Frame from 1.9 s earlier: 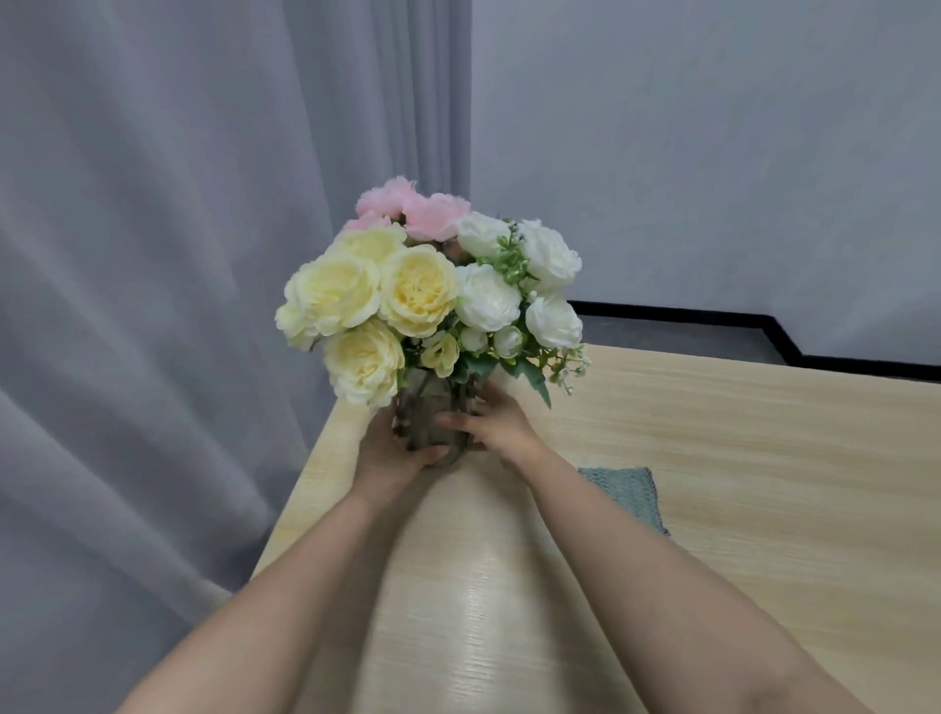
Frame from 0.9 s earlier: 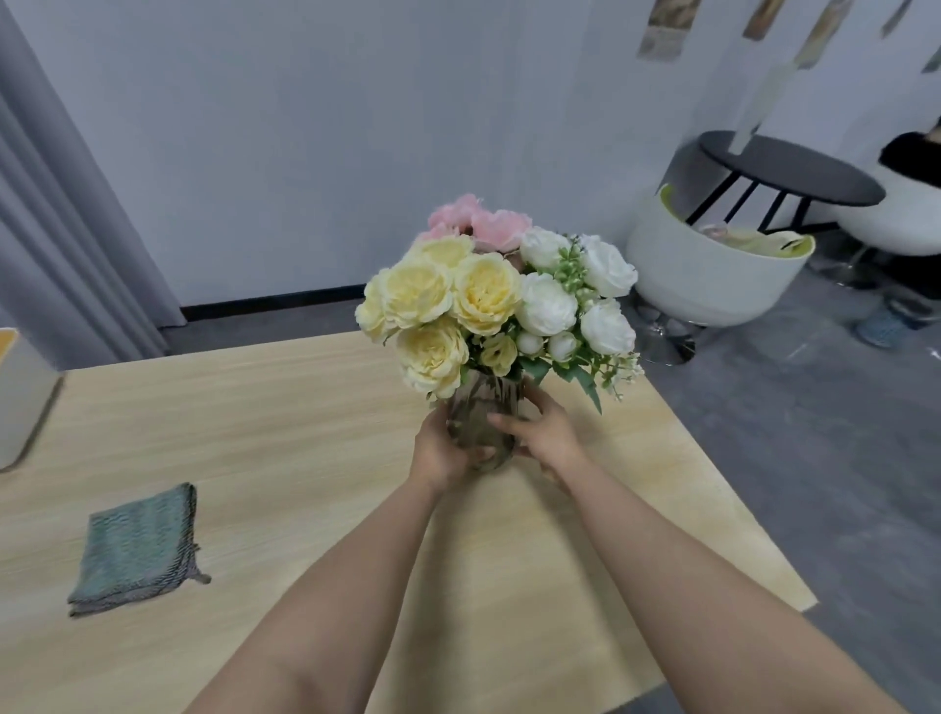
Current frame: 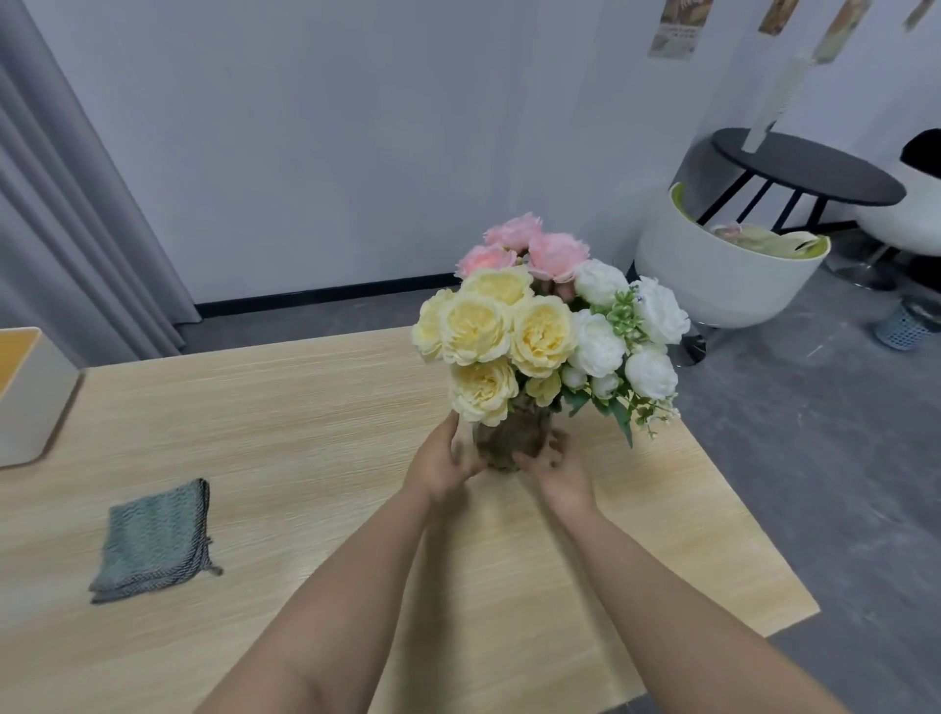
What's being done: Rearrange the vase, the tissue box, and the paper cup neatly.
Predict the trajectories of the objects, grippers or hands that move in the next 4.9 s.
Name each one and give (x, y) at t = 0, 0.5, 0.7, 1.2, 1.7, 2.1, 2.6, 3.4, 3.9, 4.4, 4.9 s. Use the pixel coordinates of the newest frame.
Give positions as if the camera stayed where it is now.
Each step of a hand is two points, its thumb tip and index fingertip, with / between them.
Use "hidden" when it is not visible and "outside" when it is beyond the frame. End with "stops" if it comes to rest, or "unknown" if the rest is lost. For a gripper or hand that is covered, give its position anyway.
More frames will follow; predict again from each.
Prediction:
white tissue box with orange lid: (25, 393) (25, 393) (25, 393) (50, 409) (133, 384) (310, 376) (383, 396) (368, 392) stops
white paper cup with lid: outside outside outside outside outside outside outside outside outside outside (102, 367)
left hand: (490, 460)/(460, 413) (189, 486)/(169, 429) outside outside outside (229, 376)/(229, 364) (325, 401)/(322, 385) (11, 411)/outside outside outside outside/(14, 327)
right hand: (513, 452)/(544, 431) (244, 472)/(271, 440) (98, 448)/(138, 417) outside/(5, 382) (79, 389)/(91, 361) (296, 385)/(302, 356) (395, 413)/(401, 382) (89, 354)/(127, 324) outside outside (60, 312)/(95, 319)

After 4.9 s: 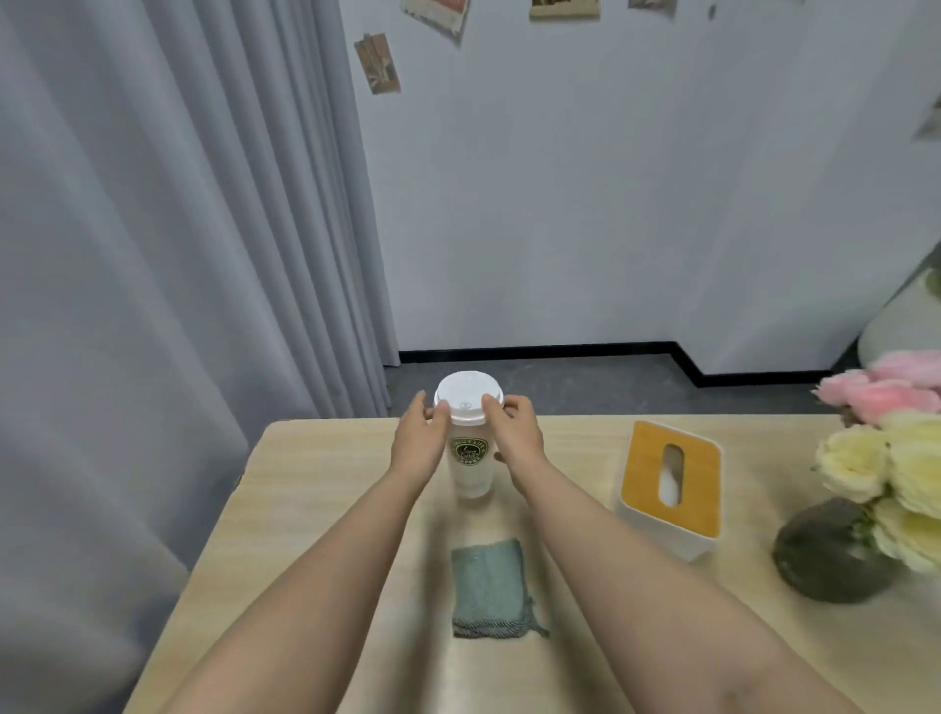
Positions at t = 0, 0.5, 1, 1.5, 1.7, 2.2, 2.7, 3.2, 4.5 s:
white paper cup with lid: (469, 433) (686, 549) (739, 599) (738, 599) (743, 601) (757, 623) stops
green cleaning cloth: (491, 589) (491, 589) (491, 589) (491, 589) (491, 589) (491, 589) (481, 584) (419, 531) (441, 439)
left hand: (445, 401)/(442, 400) (699, 536)/(683, 522) (779, 622)/(746, 585) (782, 619)/(753, 586) (758, 622)/(732, 585) (581, 598)/(569, 570) (380, 602)/(376, 579) (308, 542)/(310, 514) (311, 540)/(310, 513)
right hand: (486, 396)/(495, 400) (753, 541)/(751, 527) (838, 620)/(830, 591) (844, 614)/(837, 591) (836, 598)/(840, 562) (618, 574)/(610, 533) (460, 583)/(467, 546) (386, 537)/(394, 515) (411, 431)/(426, 414)

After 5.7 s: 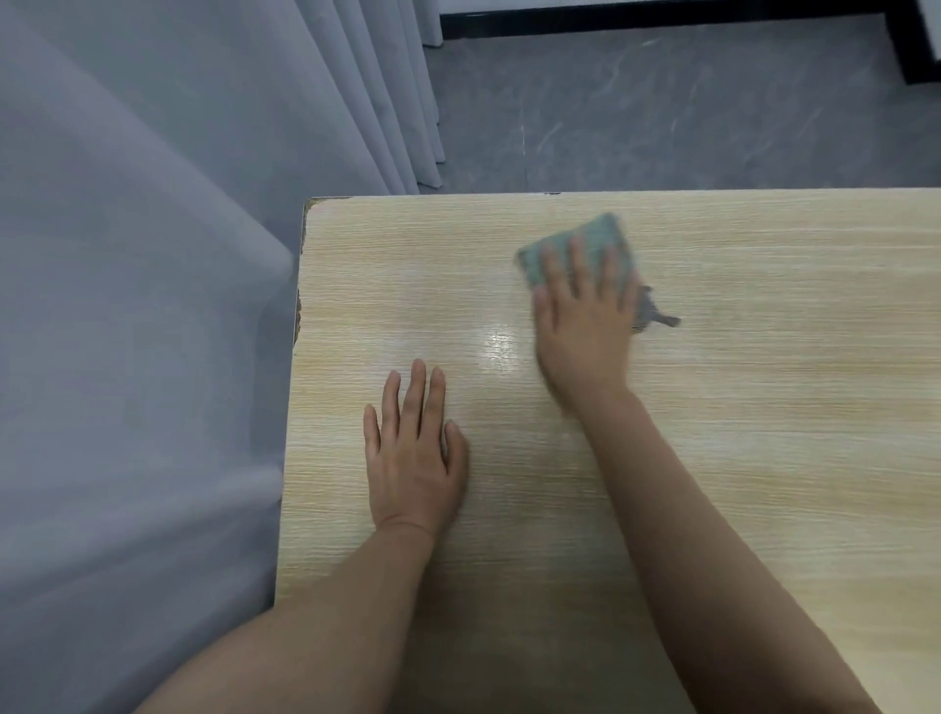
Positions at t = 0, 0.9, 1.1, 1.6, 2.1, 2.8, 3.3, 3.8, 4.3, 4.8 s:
green cleaning cloth: (579, 268) (585, 313) (633, 312) (664, 334) (525, 399) (525, 406) (483, 440) (505, 451) (667, 456) (643, 494)
left hand: (446, 421)/(431, 369) (444, 420)/(428, 371) (444, 421)/(430, 370) (446, 421)/(430, 370) (437, 419)/(433, 372) (426, 502)/(416, 446) (428, 504)/(416, 448) (426, 507)/(418, 446) (416, 574)/(411, 510) (395, 649)/(389, 581)
right hand: (543, 283)/(553, 239) (552, 347)/(560, 298) (589, 325)/(611, 281) (626, 352)/(649, 308) (506, 445)/(497, 394) (507, 451)/(499, 396) (465, 494)/(453, 444) (476, 503)/(475, 448) (638, 490)/(653, 434) (628, 539)/(632, 482)

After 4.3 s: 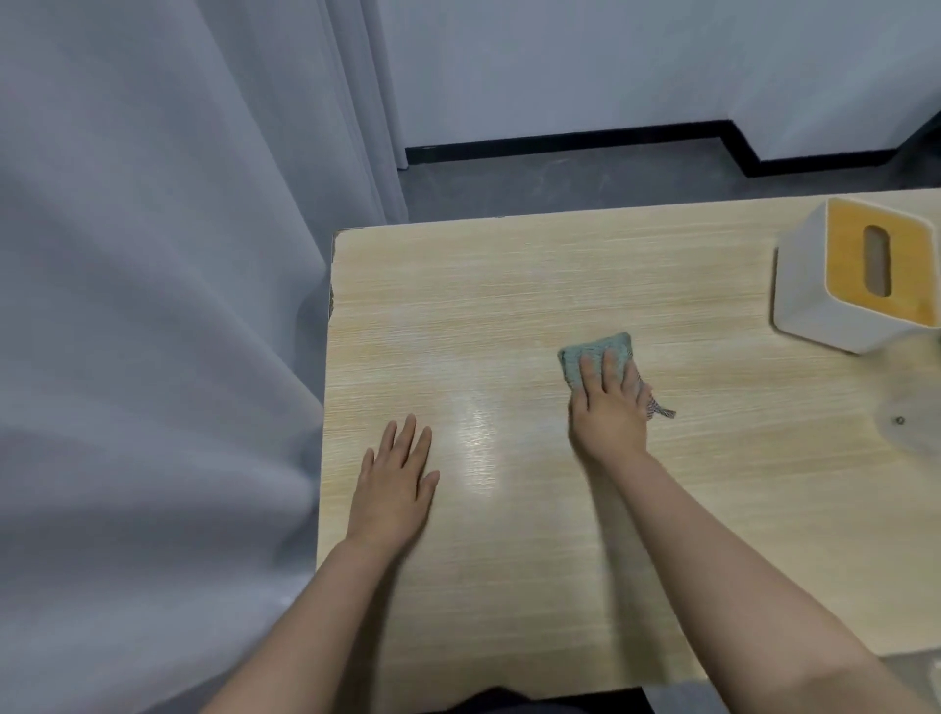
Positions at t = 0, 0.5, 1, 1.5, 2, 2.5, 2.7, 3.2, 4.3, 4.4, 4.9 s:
green cleaning cloth: (600, 369) (590, 400) (486, 463) (496, 465) (646, 443) (602, 473) (646, 479) (611, 534) (487, 629) (500, 599) (491, 415)
left hand: (432, 462)/(424, 419) (420, 518)/(412, 469) (419, 545)/(409, 495) (417, 548)/(409, 498) (417, 560)/(408, 510) (417, 590)/(406, 536) (419, 600)/(407, 545) (412, 638)/(403, 579) (412, 650)/(406, 594) (423, 637)/(416, 582) (416, 492)/(403, 448)
right hand: (581, 383)/(587, 352) (581, 420)/(579, 385) (490, 488)/(470, 454) (494, 499)/(480, 457) (630, 461)/(631, 425) (601, 497)/(589, 459) (631, 500)/(629, 459) (609, 564)/(595, 517) (511, 674)/(463, 628) (512, 633)/(478, 591) (497, 437)/(480, 405)

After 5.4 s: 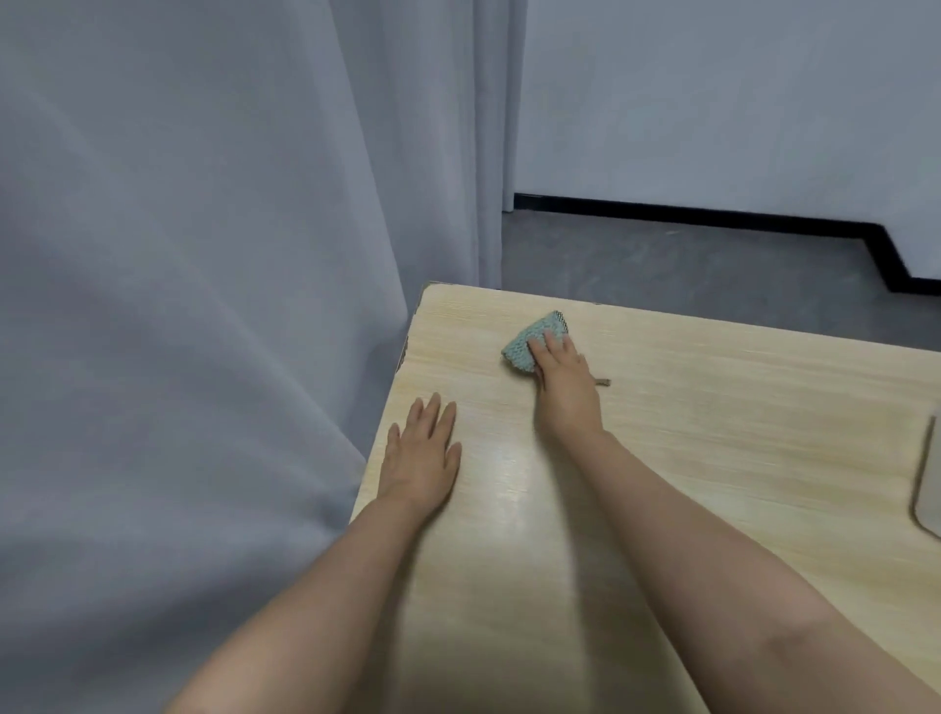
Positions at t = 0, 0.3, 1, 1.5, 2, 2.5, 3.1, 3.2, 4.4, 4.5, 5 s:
green cleaning cloth: (541, 346) (547, 324) (475, 303) (574, 323) (530, 325) (431, 358) (491, 365) (416, 379) (576, 424) (494, 411) (576, 442)
left hand: (455, 435)/(449, 396) (458, 436)/(454, 396) (458, 440)/(453, 401) (458, 439)/(454, 397) (458, 439)/(454, 400) (447, 487)/(445, 450) (439, 498)/(442, 464) (437, 513)/(438, 489) (419, 546)/(435, 488) (418, 560)/(430, 517) (412, 565)/(422, 514)
right hand: (550, 367)/(538, 331) (531, 334)/(539, 310) (452, 317)/(458, 290) (546, 324)/(572, 307) (514, 339)/(518, 315) (412, 371)/(408, 350) (477, 388)/(480, 350) (407, 400)/(396, 370) (554, 430)/(565, 403) (482, 428)/(481, 391) (565, 461)/(569, 424)

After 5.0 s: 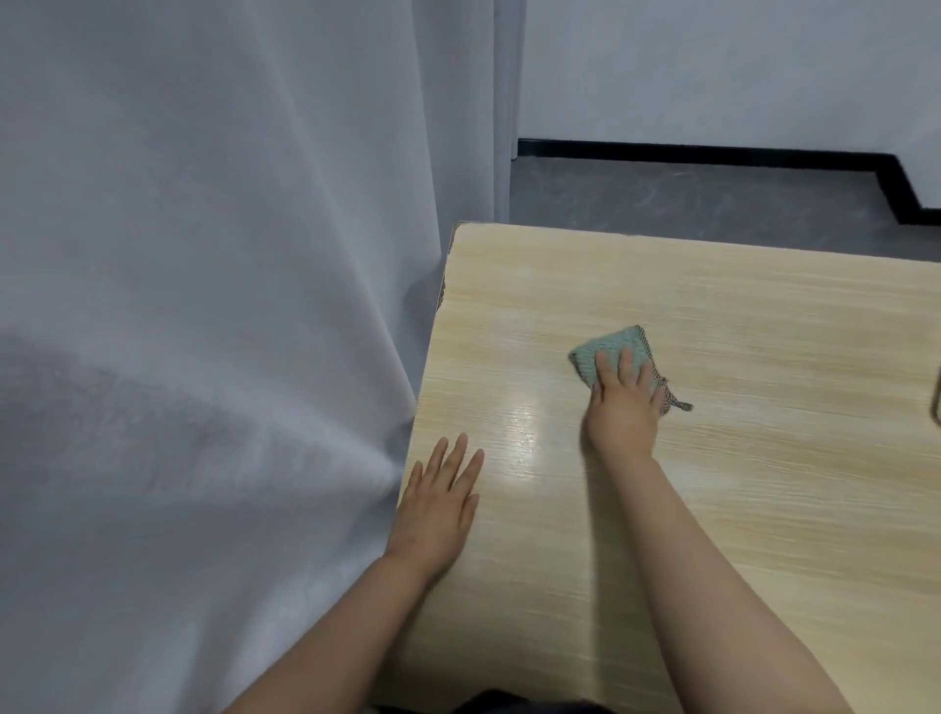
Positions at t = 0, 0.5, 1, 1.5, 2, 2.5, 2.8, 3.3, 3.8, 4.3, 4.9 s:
green cleaning cloth: (617, 365) (556, 361) (449, 392) (602, 403) (574, 432) (437, 460) (651, 482) (517, 480) (430, 518) (636, 547) (631, 570)
left hand: (474, 481)/(478, 436) (474, 495)/(480, 442) (470, 502)/(474, 459) (463, 529)/(466, 479) (466, 586)/(465, 523) (453, 612)/(458, 569) (457, 608)/(459, 550) (458, 621)/(461, 554) (440, 687)/(450, 635) (441, 692)/(447, 631) outside/(448, 641)
right hand: (607, 383)/(609, 349) (544, 380)/(534, 358) (442, 416)/(421, 390) (594, 430)/(587, 386) (568, 457)/(555, 420) (416, 488)/(403, 455) (627, 504)/(632, 466) (513, 513)/(490, 472) (434, 555)/(403, 510) (616, 579)/(619, 522) (620, 605)/(609, 554)

